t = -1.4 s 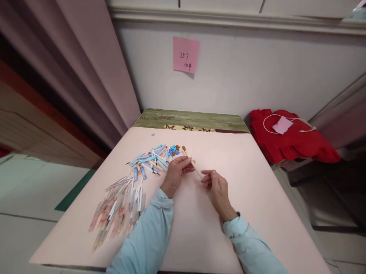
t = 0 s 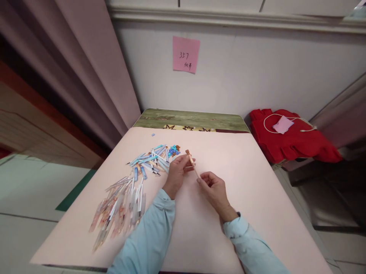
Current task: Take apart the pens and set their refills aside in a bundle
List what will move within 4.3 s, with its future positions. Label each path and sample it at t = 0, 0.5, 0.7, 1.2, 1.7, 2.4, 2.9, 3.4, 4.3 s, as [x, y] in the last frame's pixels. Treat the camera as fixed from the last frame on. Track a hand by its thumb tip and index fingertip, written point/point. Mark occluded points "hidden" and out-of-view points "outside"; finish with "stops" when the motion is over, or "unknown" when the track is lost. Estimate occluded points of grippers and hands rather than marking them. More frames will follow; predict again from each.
peach pen with brown topper: [194, 167] [190, 168] [189, 168] [191, 169] [191, 169] [249, 144] [247, 147] stops
left hand: [189, 156]/[191, 157] [184, 154]/[186, 155] [184, 154]/[187, 155] [185, 155]/[187, 155] [184, 154]/[187, 155] [193, 157]/[195, 161] [194, 160]/[195, 163] [196, 159]/[197, 162] [194, 165]/[196, 168]
right hand: [199, 179]/[200, 180] [198, 181]/[198, 184] [196, 182]/[196, 183] [197, 182]/[197, 181] [198, 182]/[198, 181] [252, 154]/[252, 154] [251, 153]/[251, 153] [261, 154]/[257, 155] [250, 154]/[254, 155]

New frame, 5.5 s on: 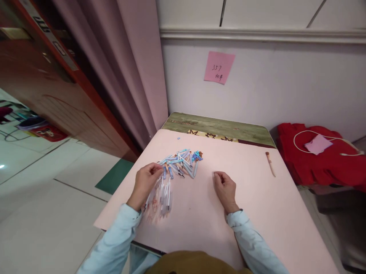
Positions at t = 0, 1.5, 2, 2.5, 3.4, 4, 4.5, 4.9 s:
white pen refill: hidden [196, 177] [197, 182] [201, 181] [201, 181] [201, 181] [205, 178] [205, 174]
translucent peach pen barrel: hidden hidden hidden hidden hidden [204, 186] [220, 176] [223, 180]
left hand: [164, 169]/[162, 170] [187, 184]/[189, 185] [191, 186]/[193, 188] [180, 167]/[178, 166] [187, 172]/[185, 164] [204, 176]/[201, 172] [202, 180]/[202, 180] [201, 176]/[201, 178]
right hand: [217, 175]/[214, 175] [216, 177]/[215, 170] [207, 183]/[201, 178] [207, 183]/[203, 179] [208, 181]/[204, 179] [206, 187]/[203, 183] [220, 180]/[218, 179] [225, 179]/[222, 178]

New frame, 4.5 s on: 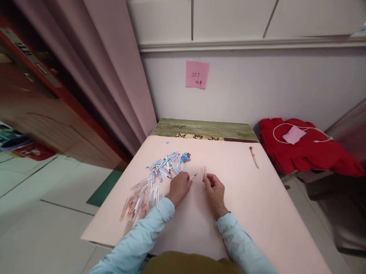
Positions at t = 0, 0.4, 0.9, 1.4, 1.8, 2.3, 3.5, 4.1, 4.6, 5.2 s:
white pen refill: [192, 178] [189, 174] [185, 174] [185, 175] [188, 178] hidden hidden hidden hidden hidden
translucent peach pen barrel: [205, 174] [207, 178] [204, 175] [203, 177] [202, 179] [195, 179] [195, 180] [197, 178] [197, 178] [201, 178]
left hand: [189, 181]/[189, 181] [187, 176]/[187, 178] [184, 175]/[182, 173] [184, 177]/[185, 175] [186, 179]/[188, 179] [183, 163]/[189, 166] [186, 166]/[187, 168] [176, 159]/[175, 158] [175, 157]/[174, 155] [180, 161]/[181, 157]
right hand: [204, 178]/[203, 177] [208, 176]/[207, 176] [205, 178]/[203, 175] [204, 179]/[202, 178] [203, 181]/[200, 179] [199, 184]/[197, 183] [196, 187]/[197, 186] [197, 185]/[199, 184] [198, 185]/[199, 184] [203, 179]/[198, 178]

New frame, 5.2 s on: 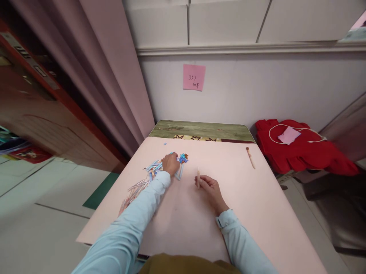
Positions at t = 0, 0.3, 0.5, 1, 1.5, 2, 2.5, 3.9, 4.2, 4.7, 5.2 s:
translucent peach pen barrel: [198, 179] [200, 178] [200, 179] [199, 180] [200, 180] [199, 179] [199, 180] [198, 178] [201, 180] [207, 178] [212, 176]
blue pen cap: hidden hidden hidden hidden hidden [169, 176] [164, 197] hidden hidden hidden hidden
left hand: [178, 162]/[179, 158] [179, 159]/[178, 155] [182, 169]/[181, 165] [162, 170]/[164, 168] [162, 167]/[164, 163] [167, 178]/[169, 175] [142, 174]/[142, 174] [175, 193]/[176, 195] [175, 196]/[176, 198] [179, 200]/[180, 200] [171, 201]/[175, 198]
right hand: [200, 180]/[196, 179] [202, 178]/[198, 178] [201, 178]/[198, 178] [201, 180]/[197, 180] [201, 180]/[198, 180] [201, 180]/[197, 179] [201, 181]/[198, 180] [199, 183]/[198, 182] [200, 182]/[199, 181] [210, 179]/[208, 177] [216, 178]/[216, 176]

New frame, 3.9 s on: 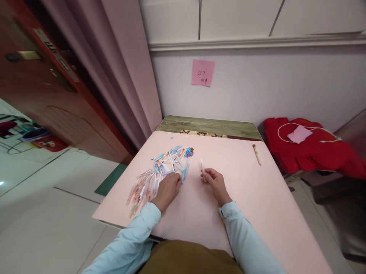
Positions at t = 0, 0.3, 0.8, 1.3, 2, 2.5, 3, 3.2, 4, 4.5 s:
translucent peach pen barrel: [202, 169] [205, 171] [211, 171] [215, 170] stops
left hand: [179, 182]/[180, 184] [180, 185]/[181, 187] [183, 189]/[185, 189] [175, 189]/[180, 186] [141, 169]/[140, 168] [159, 164]/[156, 167] [163, 166]/[159, 167] unknown
right hand: [204, 173]/[202, 173] [205, 173]/[203, 173] [214, 172]/[212, 170] [220, 171]/[220, 169] [219, 171]/[219, 168] [207, 175]/[206, 174] [208, 174]/[206, 173] [209, 174]/[207, 173] [195, 177]/[195, 178] [195, 179]/[194, 177]

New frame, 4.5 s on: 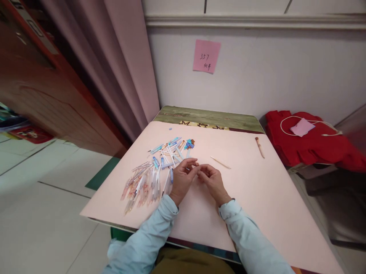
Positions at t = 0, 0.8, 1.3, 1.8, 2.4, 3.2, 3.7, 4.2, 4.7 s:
peach pen cap with brown topper: [195, 166] [144, 154] [157, 165] [216, 237] [209, 208] [204, 153] [205, 154] [202, 154] [204, 171]
small clear pen sleeve: hidden hidden hidden hidden hidden [211, 160] [211, 158] [212, 157] [194, 149]
left hand: [200, 167]/[197, 162] [150, 155]/[149, 155] [160, 166]/[159, 166] [220, 250]/[211, 227] [211, 214]/[205, 203] [204, 154]/[204, 153] [205, 154]/[205, 153] [202, 153]/[204, 155] [201, 167]/[206, 173]
right hand: [198, 171]/[197, 170] [189, 180]/[186, 178] [170, 191]/[166, 190] [173, 189]/[175, 187] unknown

